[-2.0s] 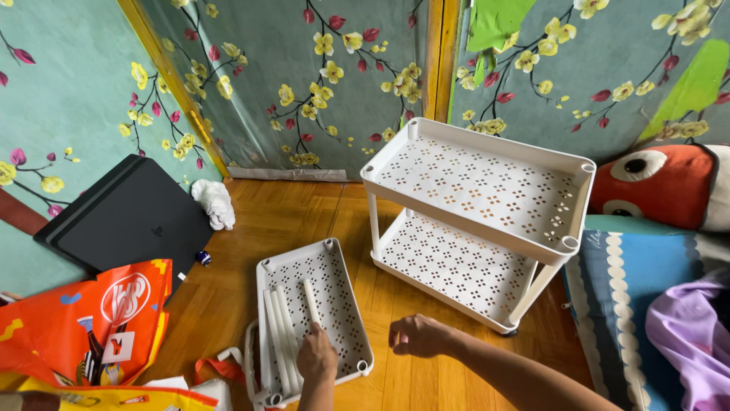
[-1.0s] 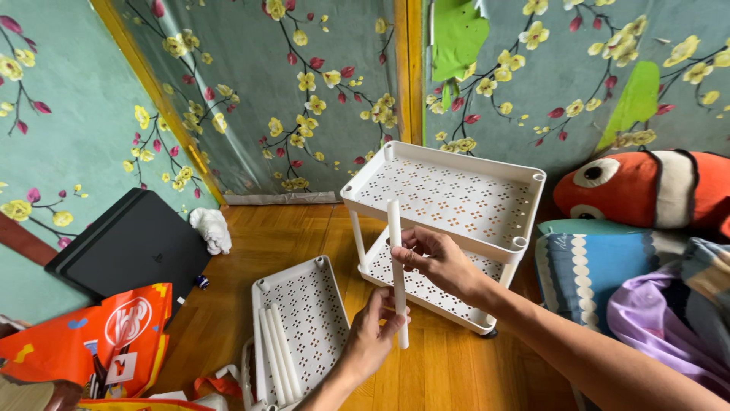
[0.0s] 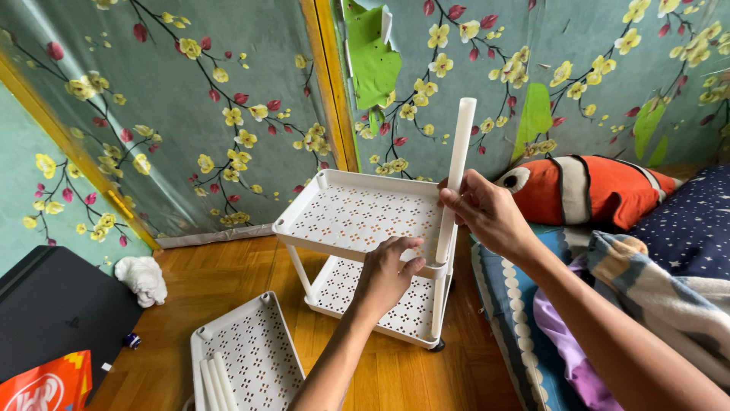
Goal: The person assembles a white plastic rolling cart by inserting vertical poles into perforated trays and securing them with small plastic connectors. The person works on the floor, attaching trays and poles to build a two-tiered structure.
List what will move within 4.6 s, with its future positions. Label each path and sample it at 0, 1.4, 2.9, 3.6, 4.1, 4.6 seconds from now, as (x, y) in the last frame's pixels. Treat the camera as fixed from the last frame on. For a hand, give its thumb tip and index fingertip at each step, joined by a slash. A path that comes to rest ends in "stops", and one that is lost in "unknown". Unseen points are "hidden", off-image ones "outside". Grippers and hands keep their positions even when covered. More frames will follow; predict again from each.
white plastic pole: (455, 180) (445, 192) (442, 185) (441, 188) (437, 192) (433, 192)
left hand: (422, 258)/(418, 240) (419, 262)/(421, 261) (411, 259)/(413, 256) stops
right hand: (444, 193)/(446, 196) (425, 204)/(431, 229) (410, 209)/(435, 222) (412, 198)/(436, 213) (406, 203)/(426, 218) (407, 210)/(426, 227)

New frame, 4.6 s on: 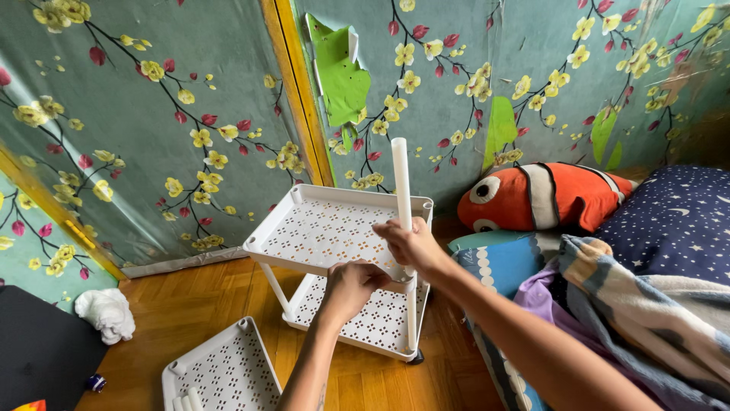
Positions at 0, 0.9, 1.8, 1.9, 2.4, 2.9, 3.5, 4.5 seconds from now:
white plastic pole: (404, 209) (419, 205) (416, 207) (418, 206) (422, 206) (418, 204) (383, 128) (383, 128)
left hand: (386, 280)/(387, 274) (387, 277)/(387, 276) (388, 279)/(388, 277) (389, 280)/(387, 278) (389, 278)/(388, 277) (388, 277)/(389, 275) (358, 274)/(349, 263) (330, 277)/(325, 273)
right hand: (379, 228)/(399, 244) (392, 209)/(408, 233) (381, 234)/(407, 242) (384, 224)/(408, 236) (386, 230)/(408, 243) (393, 227)/(399, 246) (404, 236)/(439, 229) (382, 308)/(380, 296)

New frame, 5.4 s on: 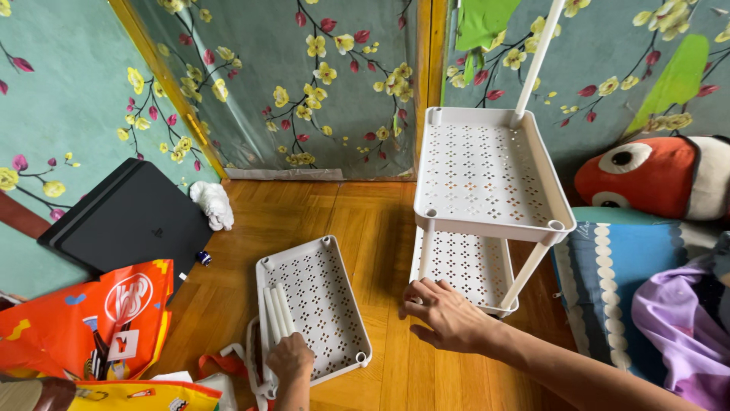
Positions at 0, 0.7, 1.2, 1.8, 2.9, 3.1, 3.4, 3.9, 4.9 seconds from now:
white plastic pole: (289, 322) (293, 324) (385, 231) (489, 264) (667, 133) (647, 127) (640, 130) (639, 133) (611, 140)
left hand: (301, 350)/(297, 351) (311, 356)/(299, 365) (413, 294)/(407, 291) (480, 340)/(458, 333) (495, 225)/(488, 226) (495, 225)/(487, 225) (495, 224)/(488, 224) (499, 226)/(482, 228) (498, 223)/(478, 225)
right hand: (414, 334)/(408, 317) (424, 361)/(421, 349) (415, 284)/(416, 264) (517, 197)/(485, 210) (605, 93)/(634, 139) (591, 92)/(625, 132) (591, 101)/(618, 141) (599, 104)/(596, 144) (562, 141)/(565, 164)

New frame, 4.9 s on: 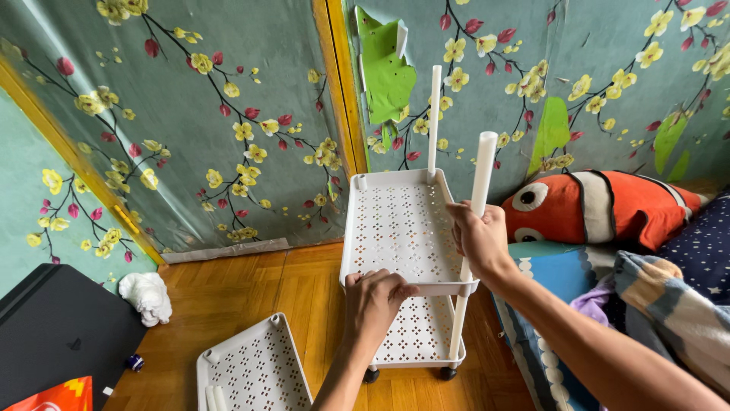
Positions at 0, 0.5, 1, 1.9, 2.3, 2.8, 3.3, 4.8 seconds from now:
white plastic pole: (477, 209) (471, 208) (470, 205) (477, 208) (476, 205) (481, 204) (480, 203) (484, 183)
left hand: (418, 286)/(403, 290) (413, 287)/(407, 287) (411, 287)/(406, 287) (413, 284)/(410, 285) (413, 284)/(406, 284) (422, 281)/(410, 282) (338, 248)/(323, 243) (373, 277)/(349, 271)
right hand: (453, 206)/(459, 226) (444, 215)/(460, 235) (442, 224)/(462, 237) (453, 221)/(459, 243) (443, 216)/(467, 233) (449, 218)/(463, 236) (450, 203)/(475, 221) (459, 209)/(471, 217)

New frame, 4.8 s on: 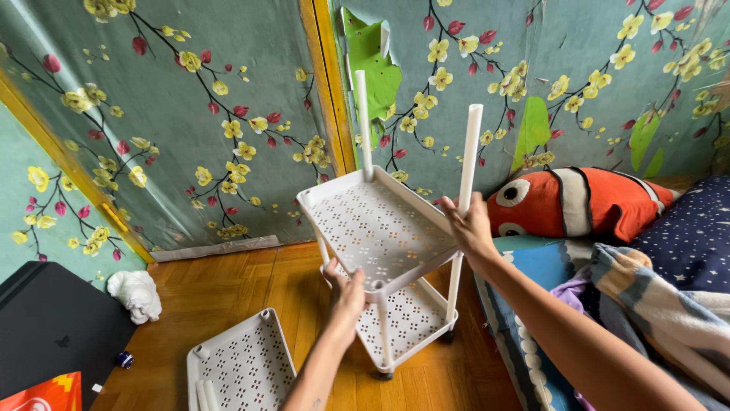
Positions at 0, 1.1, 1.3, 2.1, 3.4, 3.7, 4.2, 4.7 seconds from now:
white plastic pole: (467, 175) (466, 134) stops
white plastic pole: (212, 397) (212, 397) outside (297, 358) (420, 341) (415, 326) (434, 273) (480, 185)
left hand: (361, 265)/(339, 260) (272, 324)/(269, 318) (233, 395)/outside (334, 398)/(336, 398) (369, 409)/(370, 373) (376, 368)/(390, 348) (423, 342)/(408, 325) (376, 267)/(368, 246)
right hand: (443, 199)/(454, 207) (363, 355)/(354, 336) (355, 391)/(371, 385) (329, 362)/(327, 373) (428, 332)/(412, 341) (423, 314)/(407, 324) (432, 252)/(419, 258) (464, 147)/(479, 180)

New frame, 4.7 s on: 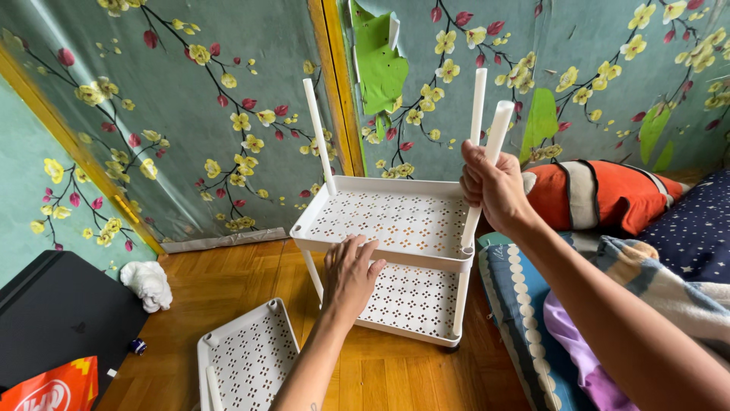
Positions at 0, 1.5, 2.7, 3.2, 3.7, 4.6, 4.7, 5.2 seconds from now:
white plastic pole: (485, 178) (468, 182) (474, 181) stops
right hand: (470, 143)/(485, 175) (446, 177)/(466, 194) (452, 196)/(463, 210) (448, 201)/(466, 215) (446, 211)/(468, 220) (457, 186)/(461, 202) (458, 185)/(460, 200) (457, 194)/(463, 210)

